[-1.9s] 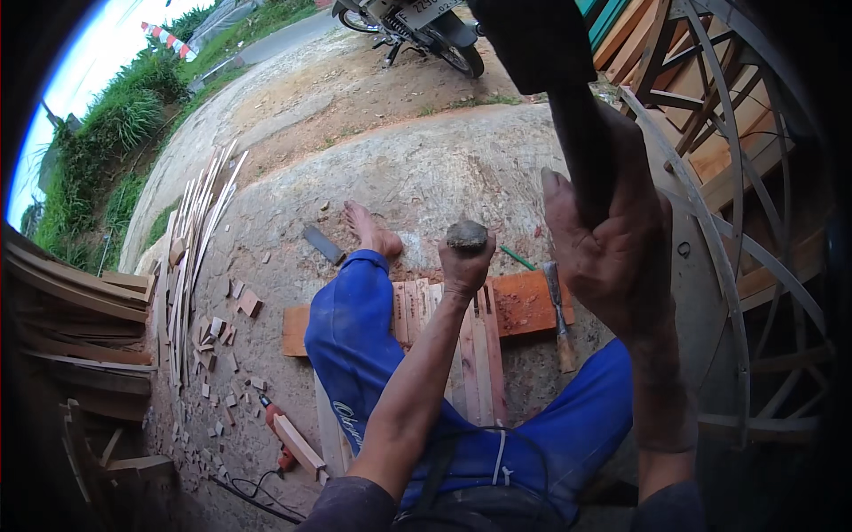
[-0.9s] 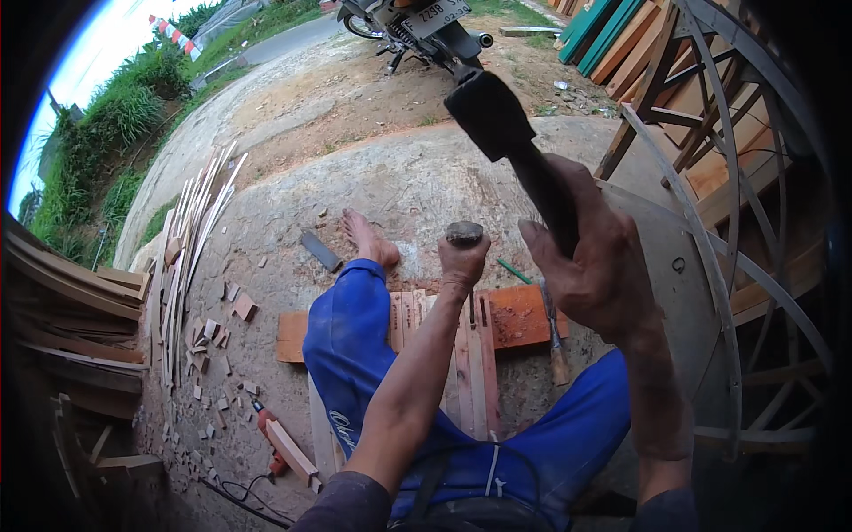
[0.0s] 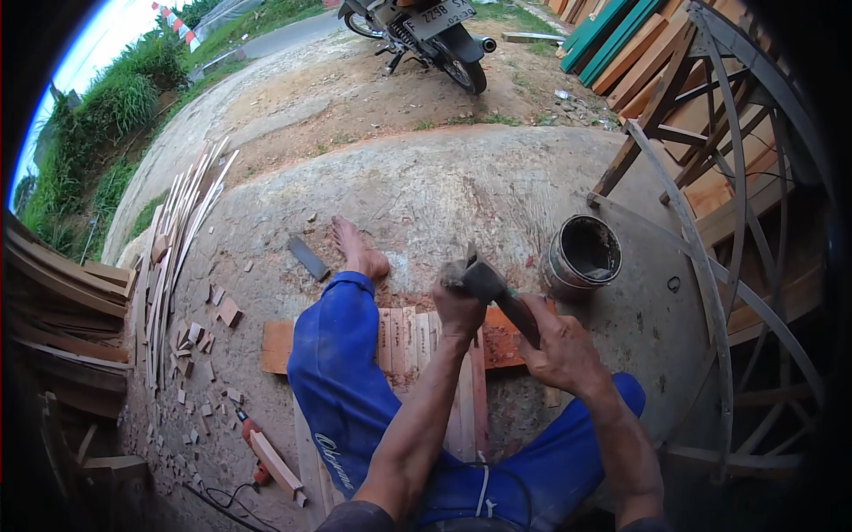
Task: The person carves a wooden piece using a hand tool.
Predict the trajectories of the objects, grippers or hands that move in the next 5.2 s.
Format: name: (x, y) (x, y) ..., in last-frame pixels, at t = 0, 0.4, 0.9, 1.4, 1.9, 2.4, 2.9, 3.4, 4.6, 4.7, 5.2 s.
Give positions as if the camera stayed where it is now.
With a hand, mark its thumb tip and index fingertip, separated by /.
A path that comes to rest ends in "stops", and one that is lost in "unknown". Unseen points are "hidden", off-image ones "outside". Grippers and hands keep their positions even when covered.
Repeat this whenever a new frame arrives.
hatchet with wooden handle: (511, 306) (531, 335) (551, 336) (545, 343) (519, 414) (500, 417) (557, 287) (561, 295) (517, 347) (524, 342) (515, 355)
long chisel with mushroomed handle: (457, 283) (439, 269) (457, 271) (457, 268) (452, 269) (427, 201) (424, 290) (434, 296) (470, 331) (472, 326) (462, 265)
left hand: (480, 265)/(477, 265) (449, 233)/(448, 244) (466, 236)/(462, 245) (470, 238)/(467, 246) (463, 234)/(459, 241) (433, 160)/(427, 170) (452, 274)/(446, 290) (462, 280)/(454, 298) (499, 328)/(494, 314) (499, 319)/(490, 311) (516, 248)/(494, 254)
right hand: (523, 335)/(522, 297) (523, 348)/(532, 318) (541, 355)/(552, 322) (552, 360)/(549, 329) (540, 407)/(521, 403) (521, 407)/(503, 409) (545, 301)/(552, 287) (545, 313)/(550, 298) (526, 378)/(534, 348) (522, 373)/(536, 340) (501, 362)/(507, 359)

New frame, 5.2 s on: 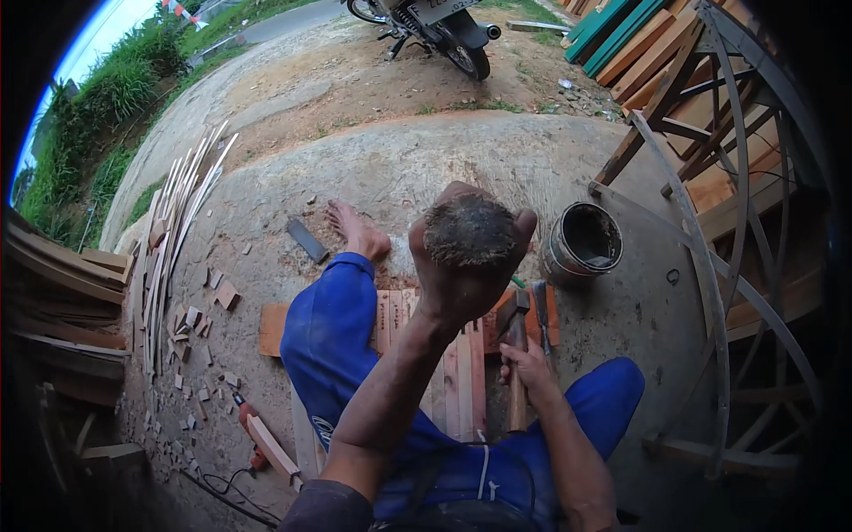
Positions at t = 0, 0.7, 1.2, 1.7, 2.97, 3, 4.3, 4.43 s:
hatchet with wooden handle: (516, 339) (513, 342) (512, 342) (518, 333) (506, 262) (497, 280) (492, 284) (501, 257)
long chisel with mushroomed handle: (470, 242) (468, 263) (465, 262) (469, 266) (459, 275) (458, 289) (456, 288) (457, 267)
left hand: (527, 227)/(503, 232) (500, 249)/(484, 256) (498, 249)/(479, 254) (500, 256)/(483, 258) (489, 257)/(486, 246) (492, 256)/(490, 245) (487, 265)/(484, 251) (484, 243)/(479, 238)
right hand: (503, 345)/(508, 343) (497, 342)/(504, 345) (496, 343)/(504, 345) (503, 336)/(510, 336) (532, 314)/(525, 256) (533, 318)/(521, 266) (519, 314)/(511, 265) (528, 299)/(528, 236)

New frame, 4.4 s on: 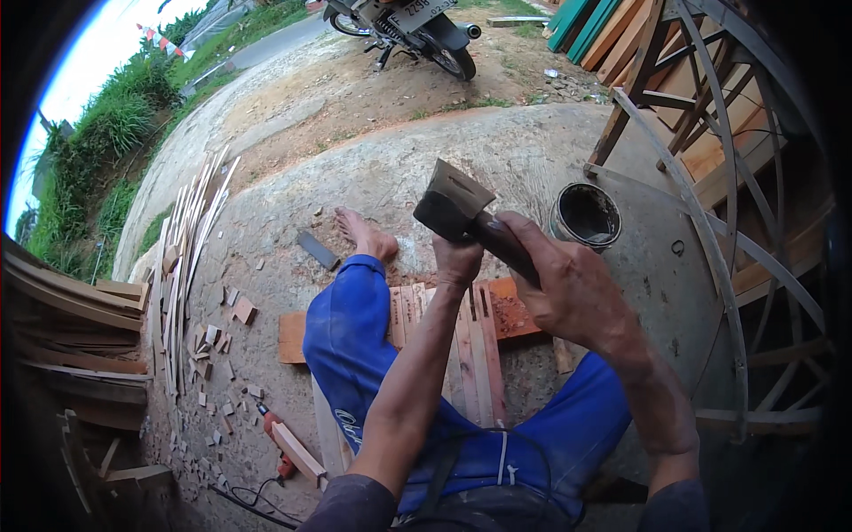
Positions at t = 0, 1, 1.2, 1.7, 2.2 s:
hatchet with wooden handle: (493, 234) (508, 288) (512, 216) (491, 263) (496, 210)
long chisel with mushroomed handle: (462, 258) (472, 302) (455, 255) (455, 282) (468, 250)
left hand: (484, 232)/(480, 228) (496, 270)/(493, 260) (482, 249)/(476, 248) (484, 255)/(475, 247) (464, 217)/(460, 219)
right hand: (523, 269)/(514, 212) (531, 314)/(518, 269) (543, 262)/(544, 192) (523, 295)/(513, 243) (509, 255)/(495, 209)

